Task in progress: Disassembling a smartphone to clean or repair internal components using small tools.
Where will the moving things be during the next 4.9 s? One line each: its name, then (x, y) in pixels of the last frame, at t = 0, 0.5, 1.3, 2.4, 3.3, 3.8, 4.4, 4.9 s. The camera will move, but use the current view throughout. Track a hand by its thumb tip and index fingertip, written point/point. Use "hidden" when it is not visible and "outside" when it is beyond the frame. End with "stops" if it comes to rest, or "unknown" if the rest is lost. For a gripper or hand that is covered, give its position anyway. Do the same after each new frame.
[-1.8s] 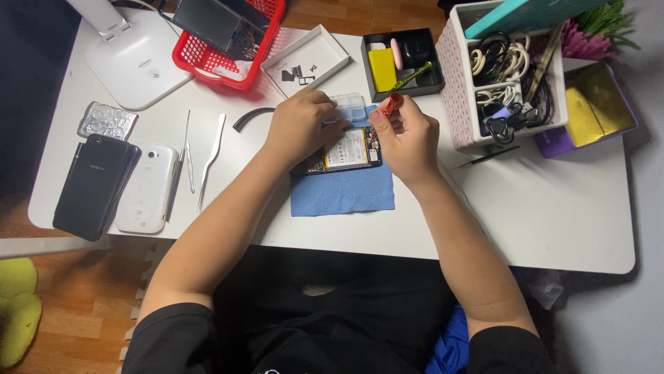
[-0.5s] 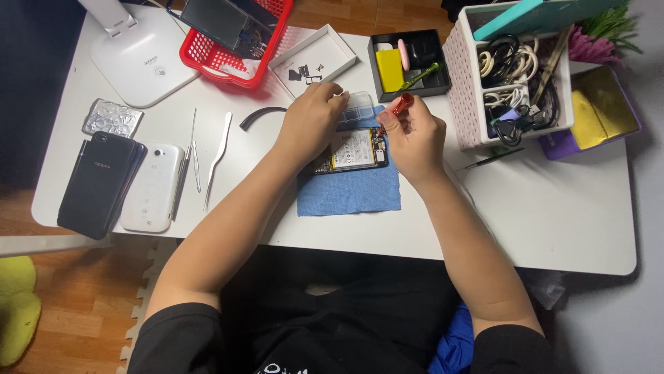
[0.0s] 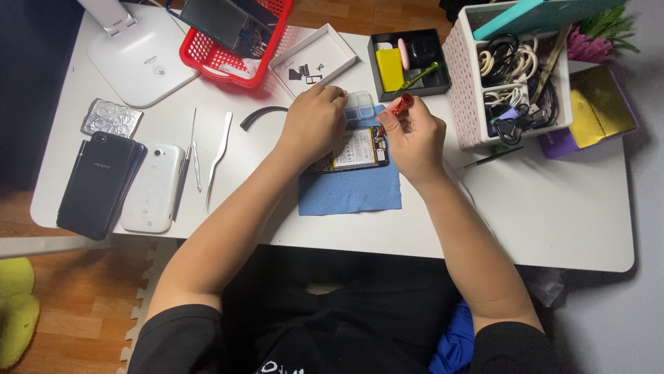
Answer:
right hand: (384, 108)/(390, 113) (385, 115)/(418, 62) (394, 108)/(401, 80) (391, 108)/(403, 76) (396, 106)/(418, 71) (396, 108)/(415, 74) (394, 109)/(409, 77) (395, 108)/(409, 77)

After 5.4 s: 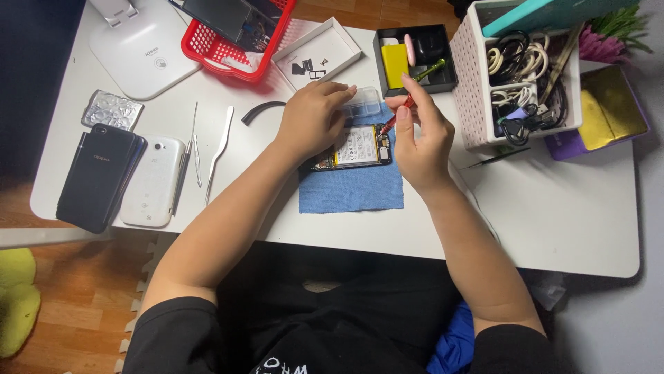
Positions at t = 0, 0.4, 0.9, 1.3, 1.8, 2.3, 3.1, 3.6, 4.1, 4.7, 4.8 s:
red precision screwdriver: (397, 115) (399, 115) (404, 111) (406, 110) (402, 106) (411, 98) (420, 99) (417, 100) (415, 102) stops
small black phone component: (383, 145) (383, 145) (383, 145) (383, 145) (383, 145) (383, 145) (383, 142) (373, 123) hidden hidden hidden
left hand: (340, 114)/(352, 97) (340, 113)/(352, 96) (339, 114)/(354, 90) (339, 114)/(354, 91) (341, 113)/(354, 98) (342, 114)/(354, 105) (385, 164)/(376, 122) (367, 105)/(364, 107) (208, 21)/(215, 24) (216, 21)/(221, 22) (220, 21)/(226, 21)
right hand: (405, 106)/(402, 79) (403, 105)/(405, 75) (404, 105)/(418, 70) (402, 104)/(422, 72) (400, 98)/(417, 95) (416, 92)/(430, 90) (417, 95)/(415, 81) (408, 98)/(407, 82) (405, 99)/(404, 87) stops

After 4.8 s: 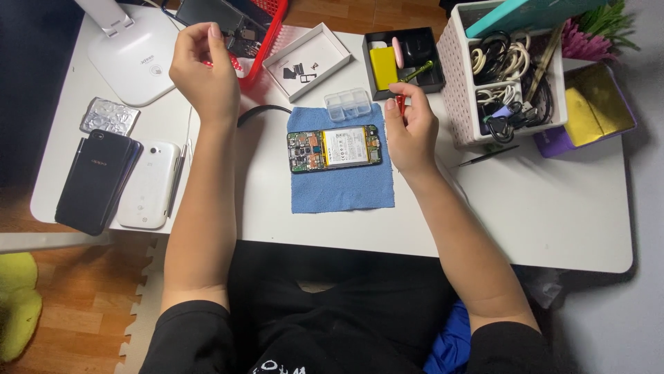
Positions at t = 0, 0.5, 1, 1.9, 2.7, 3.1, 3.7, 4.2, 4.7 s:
red precision screwdriver: (400, 105) (398, 106) (389, 124) (397, 116) (332, 111) (334, 116) (335, 111) (332, 113) (327, 118)
left hand: (210, 30)/(216, 30) (283, 76)/(290, 65) (299, 84)/(309, 55) (343, 136)/(332, 98) (300, 176)/(301, 163) (297, 175)/(297, 167) (293, 177)/(293, 175) stops
right hand: (390, 102)/(389, 90) (388, 104)/(387, 91) (404, 95)/(397, 94) (404, 101)/(402, 94) (322, 101)/(352, 66) (337, 98)/(345, 72) (330, 102)/(347, 71) (322, 109)/(337, 73) (317, 115)/(327, 79)

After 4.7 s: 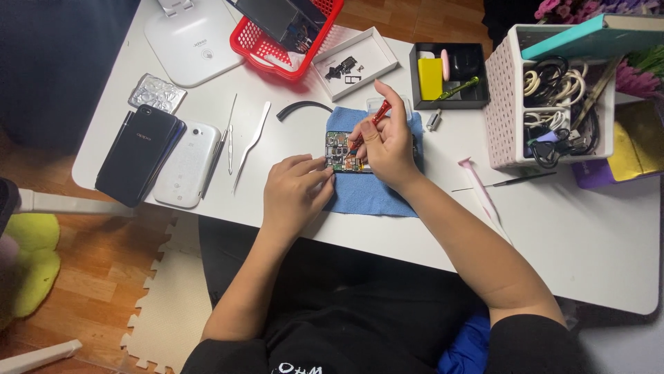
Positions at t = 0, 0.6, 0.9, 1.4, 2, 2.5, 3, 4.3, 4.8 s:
red precision screwdriver: (372, 122) (357, 137) (353, 141) (353, 137) (357, 139) (359, 137) (357, 140) (363, 133) (361, 135)
right hand: (363, 118)/(377, 84) (340, 145)/(347, 111) (337, 149)/(344, 120) (342, 145)/(347, 114) (356, 132)/(357, 105) (371, 128)/(362, 103) (360, 136)/(355, 108) (350, 137)/(363, 103) (350, 140)/(361, 109)

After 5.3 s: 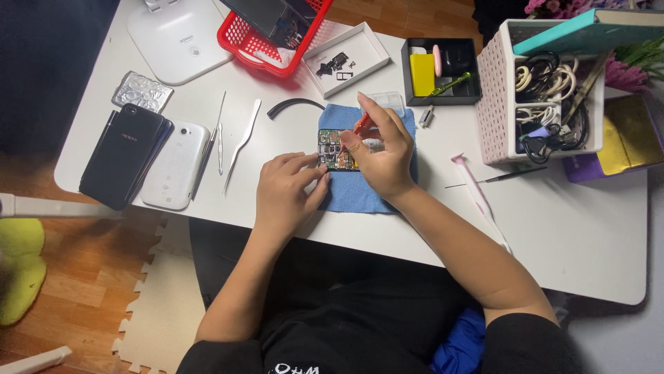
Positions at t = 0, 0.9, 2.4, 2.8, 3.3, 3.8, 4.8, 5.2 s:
red precision screwdriver: (360, 125) (363, 122) (354, 132) (355, 130) (371, 119) (379, 117) (394, 99) (388, 106)
left hand: (325, 174)/(325, 171) (325, 175)/(325, 171) (326, 175)/(326, 171) (326, 176)/(326, 170) (326, 176)/(326, 168) (331, 153)/(330, 149) (326, 151)/(328, 151) (333, 150)/(326, 153)
right hand: (345, 131)/(364, 96) (360, 124)/(378, 90) (343, 139)/(355, 104) (345, 135)/(359, 100) (368, 117)/(380, 86) (385, 109)/(398, 83) (388, 107)/(385, 97) (388, 110)/(382, 99)

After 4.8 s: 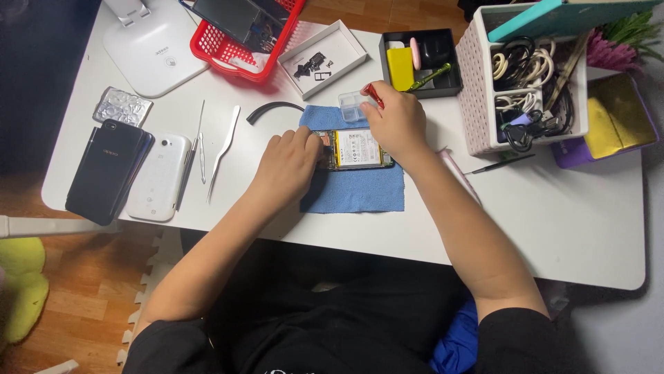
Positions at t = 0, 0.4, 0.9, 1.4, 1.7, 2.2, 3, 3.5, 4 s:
red precision screwdriver: (372, 96) (367, 102) (350, 111) (351, 105) (351, 105) (359, 102) (362, 102) (363, 99) (365, 116)
left hand: (307, 152)/(309, 152) (313, 151)/(307, 155) (318, 154)/(306, 154) (313, 161)/(305, 154) (312, 162)/(306, 153) (336, 102)/(332, 102) (333, 91)/(333, 94) (343, 113)/(340, 100) (323, 105)/(311, 101)
right hand: (368, 104)/(364, 94) (366, 107)/(361, 96) (348, 114)/(356, 95) (354, 103)/(354, 104) (353, 103)/(353, 104) (358, 101)/(357, 108) (355, 103)/(353, 107) (357, 98)/(359, 105) (374, 98)/(359, 122)

